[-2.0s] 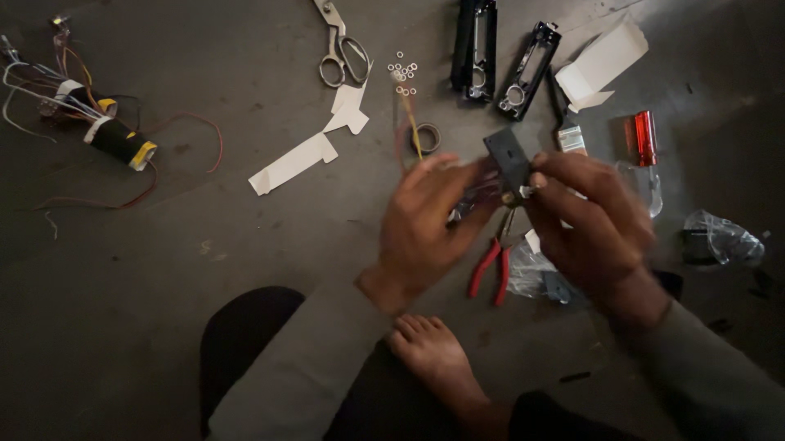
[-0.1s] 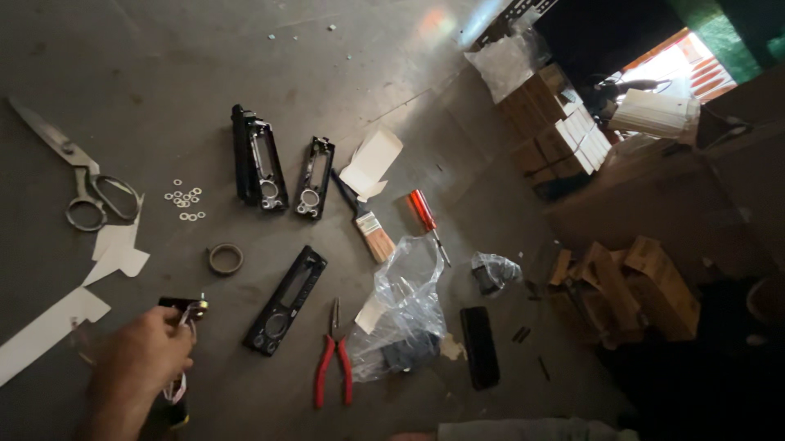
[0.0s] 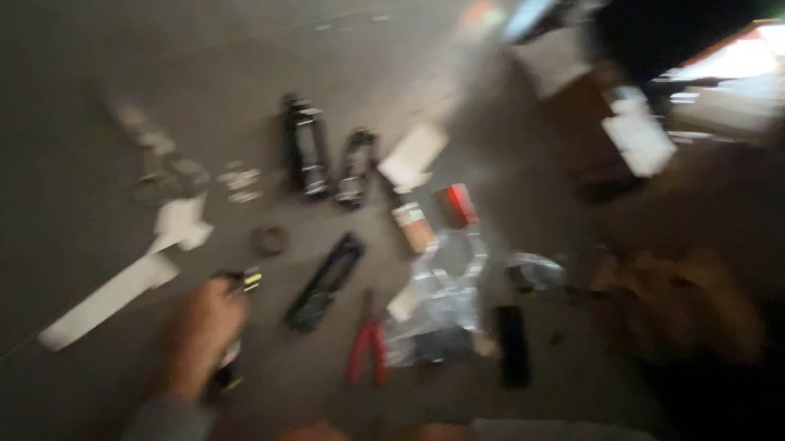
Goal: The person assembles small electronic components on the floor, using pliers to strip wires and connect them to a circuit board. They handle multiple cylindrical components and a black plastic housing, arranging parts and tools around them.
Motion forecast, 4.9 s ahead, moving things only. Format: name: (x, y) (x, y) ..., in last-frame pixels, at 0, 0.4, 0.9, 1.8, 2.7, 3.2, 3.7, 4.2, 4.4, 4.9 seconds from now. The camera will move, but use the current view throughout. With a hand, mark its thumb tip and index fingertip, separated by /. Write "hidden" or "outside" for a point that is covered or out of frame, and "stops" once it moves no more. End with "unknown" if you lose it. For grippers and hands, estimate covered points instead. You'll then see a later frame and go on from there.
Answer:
taped wired module with mounting plate: (228, 367) (263, 267) (259, 269) outside outside stops
black plastic faceplate housing: (325, 282) (325, 282) (325, 282) (325, 282) (325, 282) (325, 282) (325, 282) (347, 281) (345, 284) (317, 305)
small black square plate with holes: hidden hidden hidden hidden hidden hidden (467, 244) (418, 256) (396, 262) (334, 278)
clear plastic bag of black parts: (435, 309) (435, 309) (435, 309) (435, 309) (455, 321) (416, 310) (472, 314) stops
left hand: (242, 289)/(237, 287) (245, 268)/(244, 270) (240, 279)/(238, 278) outside (213, 277)/(213, 251) outside outside (175, 302)/(123, 284) (335, 316)/(289, 284) (342, 302)/(328, 282)
right hand: outside outside/(271, 423) (279, 434)/(273, 416) outside outside/(279, 431) (287, 433)/(281, 418) outside/(276, 430) (356, 266)/(360, 261) (345, 259)/(349, 254) (338, 273)/(334, 273)

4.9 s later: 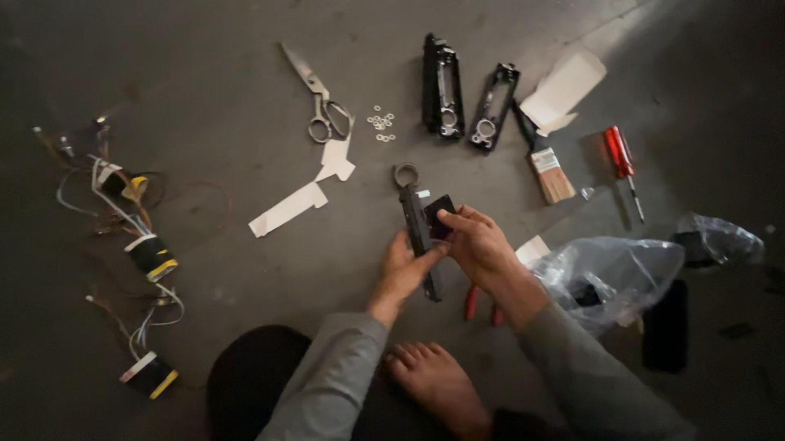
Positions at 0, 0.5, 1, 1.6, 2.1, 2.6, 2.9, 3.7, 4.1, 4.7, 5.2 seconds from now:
black plastic faceplate housing: (420, 239) (370, 198) (362, 181) (360, 182) (349, 187) (352, 193) (354, 194) (357, 200) (355, 200) (359, 199) (362, 204)
small black square plate with holes: (439, 216) (444, 210) (425, 206) (412, 202) (401, 201) (400, 206) (401, 210) (401, 216) (398, 216) (404, 214) (405, 218)
left hand: (446, 241)/(435, 221) (371, 201)/(360, 182) (373, 192)/(353, 158) (381, 198)/(374, 173) (391, 206)/(360, 183) (388, 212)/(364, 190) (388, 219)/(371, 192) (391, 219)/(371, 199) (389, 219)/(370, 201) (396, 219)/(377, 201) (399, 223)/(378, 203)
right hand: (443, 211)/(439, 212) (460, 219)/(442, 203) (437, 223)/(449, 223) (423, 223)/(419, 222) (420, 230)/(408, 213) (413, 229)/(423, 194) (419, 235)/(428, 208) (419, 238)/(430, 209) (417, 237)/(427, 213) (417, 235)/(434, 208) (420, 231)/(431, 211)

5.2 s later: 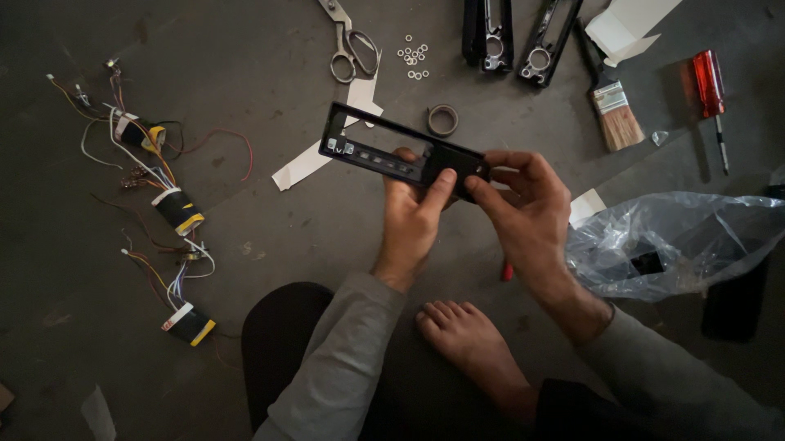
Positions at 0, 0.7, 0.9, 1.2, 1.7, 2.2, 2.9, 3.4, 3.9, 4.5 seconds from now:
left hand: (446, 175)/(422, 151) (446, 180)/(422, 157) (444, 181)/(420, 159) (442, 180)/(419, 157) (443, 186)/(422, 162) (441, 180)/(423, 159) (429, 173)/(422, 157) (437, 178)/(415, 158) (445, 187)/(423, 162) (448, 188)/(424, 161)
right hand: (473, 184)/(488, 160) (476, 187)/(491, 165) (474, 190)/(490, 167) (472, 191)/(489, 166) (475, 190)/(485, 175) (493, 177)/(488, 179) (468, 200)/(479, 204) (471, 212)/(479, 186) (472, 195)/(479, 163) (474, 194)/(478, 166)

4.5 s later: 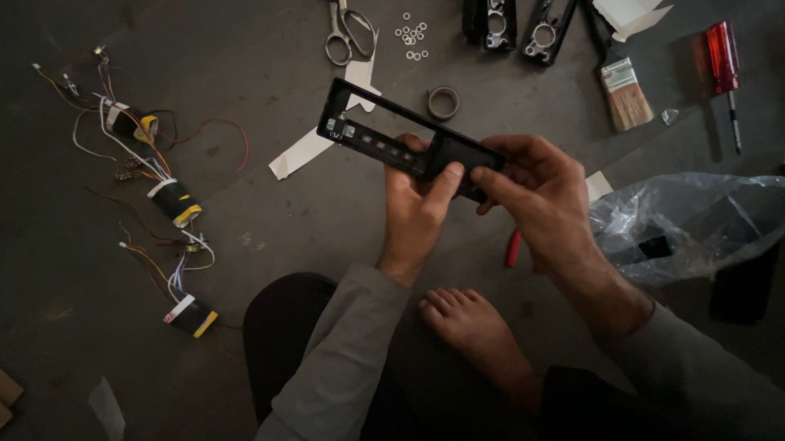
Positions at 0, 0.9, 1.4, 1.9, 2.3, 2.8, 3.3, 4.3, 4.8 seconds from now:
black plastic faceplate housing: (411, 141) (414, 143) (412, 143) (410, 144) (414, 154) (414, 151) (413, 151) (419, 173) (423, 173)
small black square plate with holes: (466, 165) (470, 169) (469, 168) (466, 168) (468, 177) (466, 175) (466, 177) (519, 146) (531, 141)
left hand: (453, 170)/(428, 143) (461, 173)/(432, 145) (455, 171)/(430, 145) (456, 171)/(429, 146) (453, 176)/(430, 152) (426, 166)/(429, 149) (447, 179)/(431, 152) (444, 178)/(429, 171) (466, 193)/(400, 184)
right hand: (480, 176)/(484, 147) (486, 176)/(487, 150) (485, 173)/(486, 150) (484, 172)/(483, 151) (484, 180)/(484, 161) (483, 179)/(483, 160) (481, 181)/(481, 160) (536, 151)/(533, 149) (550, 144)/(542, 143)

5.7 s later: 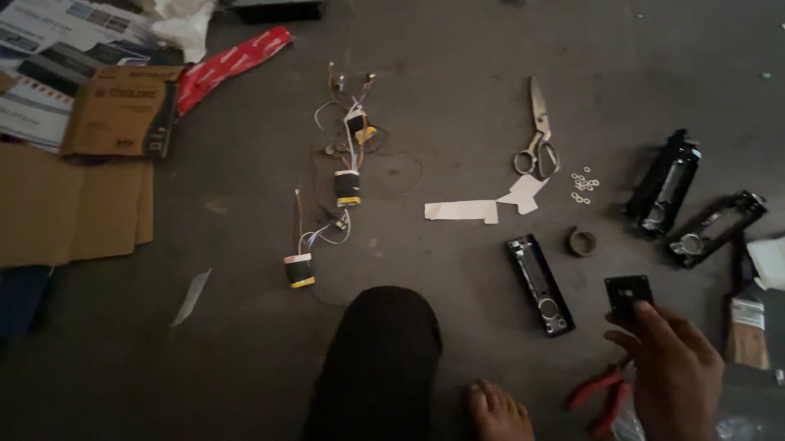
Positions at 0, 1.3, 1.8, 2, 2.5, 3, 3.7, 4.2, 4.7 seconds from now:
taped wired module with potentiometers: (347, 187) (305, 147) (502, 310) (517, 331) (538, 337) (514, 357) stops
small black square plate with holes: (630, 299) (626, 292) (611, 290) (624, 293) (605, 299) (607, 295) stops
left hand: (465, 376)/(485, 372) (333, 122)/(325, 105) (504, 297)/(498, 291) (511, 337)/(511, 334) (554, 339)/(549, 325) (553, 320)/(542, 312) (558, 328)/(548, 305) stops
right hand: (648, 306)/(640, 302) (641, 293)/(637, 291) (624, 296)/(618, 294) (642, 301)/(635, 296) (623, 307)/(618, 306) stops

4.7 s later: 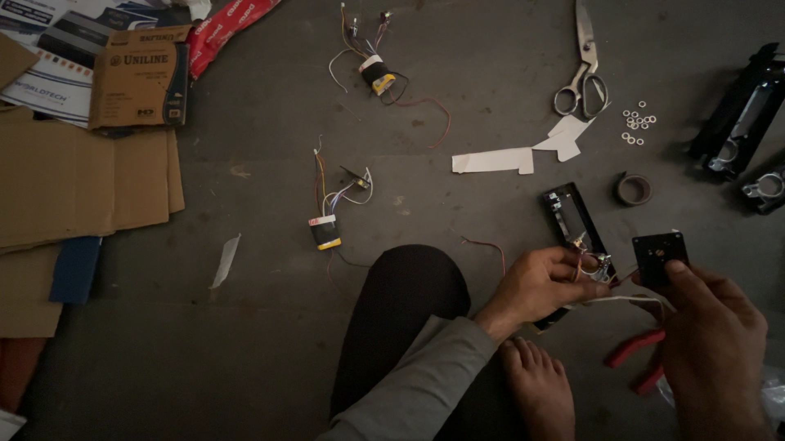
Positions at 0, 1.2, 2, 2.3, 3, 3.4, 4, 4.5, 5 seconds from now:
taped wired module with potentiometers: (551, 318) (544, 322) (549, 322) (551, 317) (585, 280) (571, 286) (569, 296) (558, 321) (553, 313)
small black square plate with holes: (661, 257) (648, 267) (645, 265) (649, 263) (654, 257) (648, 254) (647, 256) (664, 253) (669, 251)
left hand: (599, 291)/(591, 269) (592, 277)/(595, 275) (586, 292)/(598, 272) (590, 298)/(595, 274) (603, 286)/(596, 268) (598, 285)/(591, 265) (590, 272)/(600, 259) (578, 269)/(606, 262) (581, 285)/(570, 244)
right hand: (681, 268)/(676, 267) (669, 278)/(663, 275) (670, 279)/(663, 275) (674, 275)/(665, 270) (672, 270)/(669, 267) (676, 271)/(662, 263) (675, 276)/(663, 266) (696, 273)/(684, 269) (698, 271)/(686, 262)

